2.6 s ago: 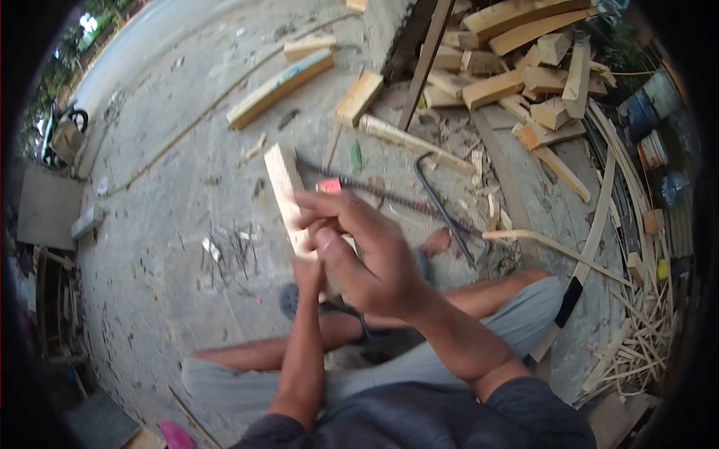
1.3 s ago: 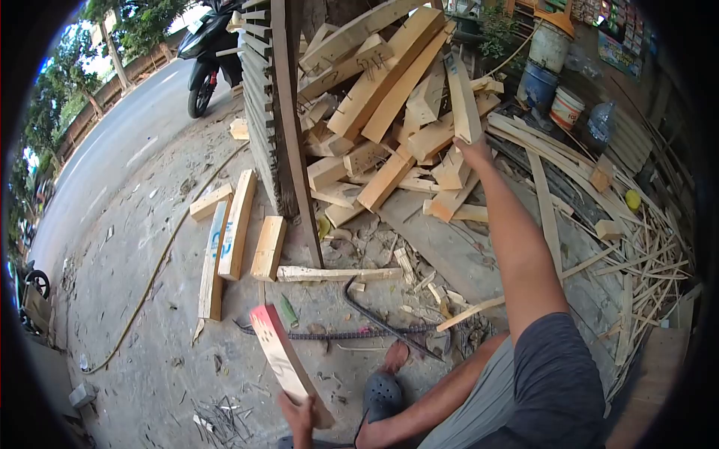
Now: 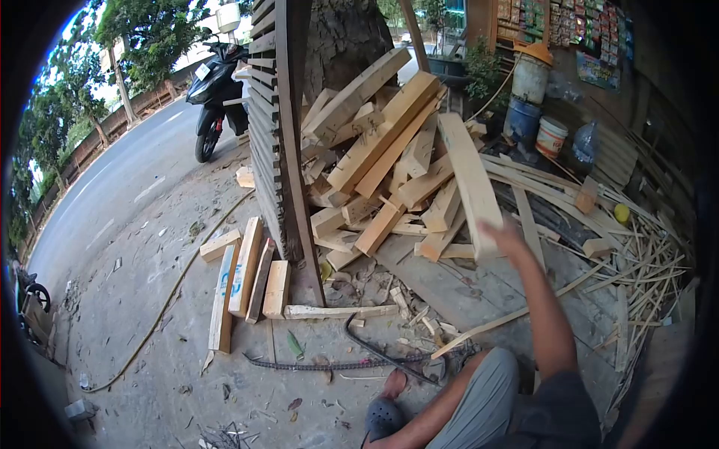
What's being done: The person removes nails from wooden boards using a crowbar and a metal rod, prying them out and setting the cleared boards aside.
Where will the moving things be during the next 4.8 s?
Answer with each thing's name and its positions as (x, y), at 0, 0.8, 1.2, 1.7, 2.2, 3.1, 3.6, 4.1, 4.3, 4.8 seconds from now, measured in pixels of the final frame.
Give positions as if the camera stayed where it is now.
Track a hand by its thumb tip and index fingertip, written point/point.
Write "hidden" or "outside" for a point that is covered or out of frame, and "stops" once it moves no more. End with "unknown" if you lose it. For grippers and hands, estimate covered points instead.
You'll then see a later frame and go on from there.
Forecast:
short wooden board with red end: (261, 281) (261, 281) (261, 281) (261, 281) (261, 281) (258, 282) (278, 385) (307, 409) (288, 408) (293, 417)
long pale wooden board: (472, 183) (283, 415) (296, 414) (299, 411) (304, 433) (309, 424) stops
short hooked crowbar: (382, 354) (382, 354) (378, 350) (398, 373) (396, 374) (393, 376) (391, 378) (391, 378) (400, 372) (389, 380)
left hand: outside/(308, 447) (284, 413)/(288, 409) (302, 418)/(300, 421) (315, 434)/(297, 429) (335, 439)/(296, 447) (348, 437)/(305, 439) outside/(299, 435) (313, 444)/(283, 429) (293, 445)/(267, 428) outside/(266, 433)
right hand: (489, 241)/(489, 239) (388, 422)/(392, 411) (406, 374)/(408, 356) (418, 396)/(424, 386) (410, 391)/(416, 374) (241, 309)/(252, 315) (287, 419)/(281, 424) (392, 407)/(398, 396) (433, 408)/(442, 396) (404, 375)/(413, 372)

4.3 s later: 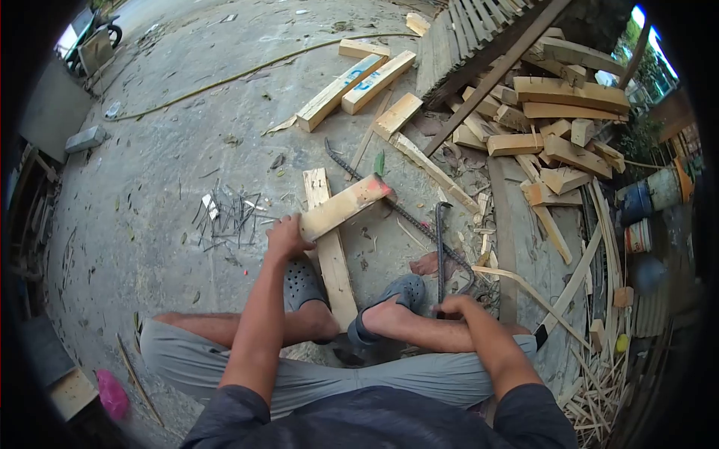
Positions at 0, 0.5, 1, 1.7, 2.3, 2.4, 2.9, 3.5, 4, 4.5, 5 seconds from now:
short wooden board with red end: (335, 212) (330, 224) (324, 225) (319, 226) (324, 222) (322, 223) (317, 223) (312, 227) (300, 208) (300, 208) (306, 204)
short hooked crowbar: (440, 258) (470, 247) (434, 210) (312, 166) (307, 247) (306, 257) (309, 281) (336, 237) (318, 147) (295, 172) (307, 223)
left hand: (313, 250)/(301, 217) (300, 252)/(292, 223) (302, 217)/(293, 226) (299, 217)/(293, 226) (306, 209)/(310, 207) (304, 212)/(308, 209) (296, 215)/(304, 209) (289, 240)/(276, 219) (294, 236)/(278, 207) (295, 235)/(280, 207) (304, 190)/(314, 182)
right hand: (437, 310)/(448, 308) (498, 250)/(501, 254) (469, 135)/(451, 159) (322, 84)/(318, 122) (324, 341)/(334, 334) (323, 349)/(332, 342) (326, 375)/(342, 370) (374, 194)/(384, 224) (307, 52)/(320, 71) (290, 133)/(306, 159) (331, 301)/(343, 300)

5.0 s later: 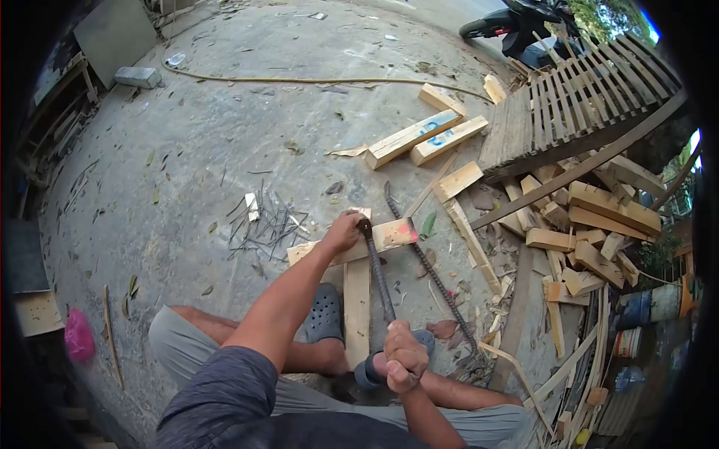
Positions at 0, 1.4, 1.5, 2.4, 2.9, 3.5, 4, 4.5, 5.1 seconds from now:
short wooden board with red end: (355, 245) (353, 244) (354, 244) (357, 242) (359, 242) (363, 239) (374, 272) (345, 263) (355, 266)
short hooked crowbar: (382, 287) (381, 186) (382, 191) (381, 274) (359, 312) (455, 365) (484, 388) (382, 331) (355, 329)
left hand: (357, 229)/(369, 226) (338, 248)/(337, 232) (340, 248)/(337, 232) (344, 253)/(341, 242) (346, 232)/(354, 231) (337, 283)/(330, 248) (333, 302)/(337, 268) (314, 294)/(310, 263) (330, 291)/(334, 258)
right hand: (387, 366)/(392, 365) (419, 79)/(403, 114) (420, 80)/(404, 115) (391, 300)/(391, 302) (345, 383)/(357, 388) (514, 376)/(501, 394) (578, 405)/(557, 402) (417, 384)/(419, 375) (369, 403)/(391, 390)

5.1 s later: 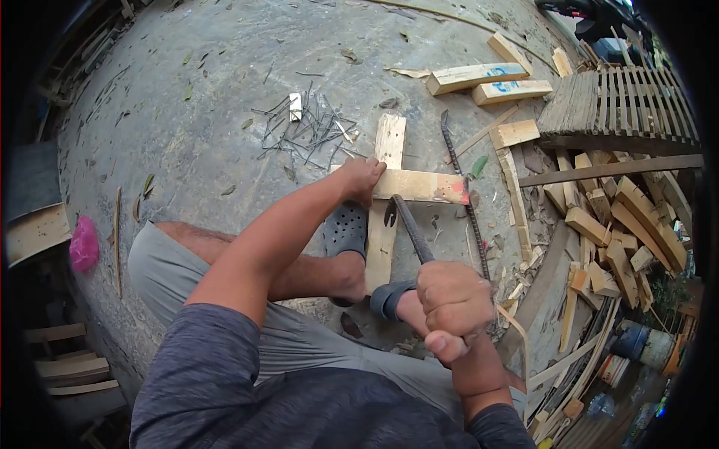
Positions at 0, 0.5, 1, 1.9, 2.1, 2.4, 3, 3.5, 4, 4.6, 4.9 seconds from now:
short wooden board with red end: (400, 185) (400, 197) (397, 196) (403, 194) (401, 189) (401, 194) (413, 186) (358, 140) (362, 184) (362, 184) (349, 176)
long pale wooden board: (383, 207) (383, 207) (383, 207) (383, 207) (383, 207) (383, 207) (376, 202) (379, 153) (404, 189) (393, 234) (394, 224)
short hooked crowbar: (417, 239) (414, 246) (419, 117) (426, 137) (461, 139) (547, 237) (532, 298) (530, 306) (530, 309) (525, 305) (518, 298)
left hand: (367, 207)/(378, 172) (365, 214)/(376, 185) (385, 214)/(383, 175) (395, 208)/(393, 197) (386, 194)/(384, 189) (377, 168)/(373, 147) (374, 211)/(397, 204) (411, 163)/(379, 142) (418, 209)/(391, 182) (406, 256)/(388, 220) (369, 188)/(345, 175)
right hand: (416, 342)/(440, 330) (413, 351)/(437, 348) (436, 18)/(446, 35) (460, 46)/(463, 55) (529, 71)/(531, 88) (624, 249)/(607, 266) (577, 302)/(563, 314) (576, 304)/(563, 311) (572, 306)/(558, 313) (565, 304)/(554, 308) (552, 282)/(541, 293)

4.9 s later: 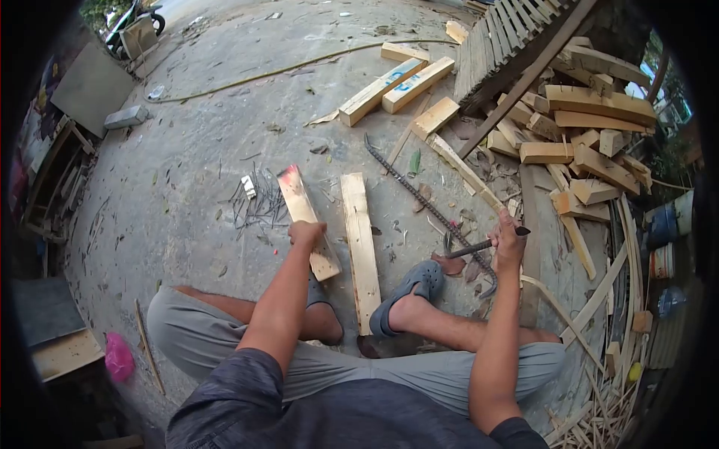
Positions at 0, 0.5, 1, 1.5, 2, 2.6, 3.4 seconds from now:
short wooden board with red end: (308, 222) (345, 236) (343, 224) (339, 225) (336, 225) (329, 224) (376, 237)
short hooked crowbar: (481, 246) (463, 233) (358, 160) (330, 195) (310, 267) (399, 267) (446, 253)
left hand: (326, 224)/(306, 223) (334, 253)/(338, 221) (337, 246)/(336, 213) (343, 207)/(348, 196) (340, 214)/(348, 207) (304, 194)/(301, 190) (392, 236)/(371, 231)
right hand: (504, 212)/(502, 229) (560, 170)/(521, 200) (383, 63)/(373, 99) (343, 196)/(350, 207) (311, 342)/(327, 329) (407, 263)/(419, 273) (480, 225)/(482, 246)

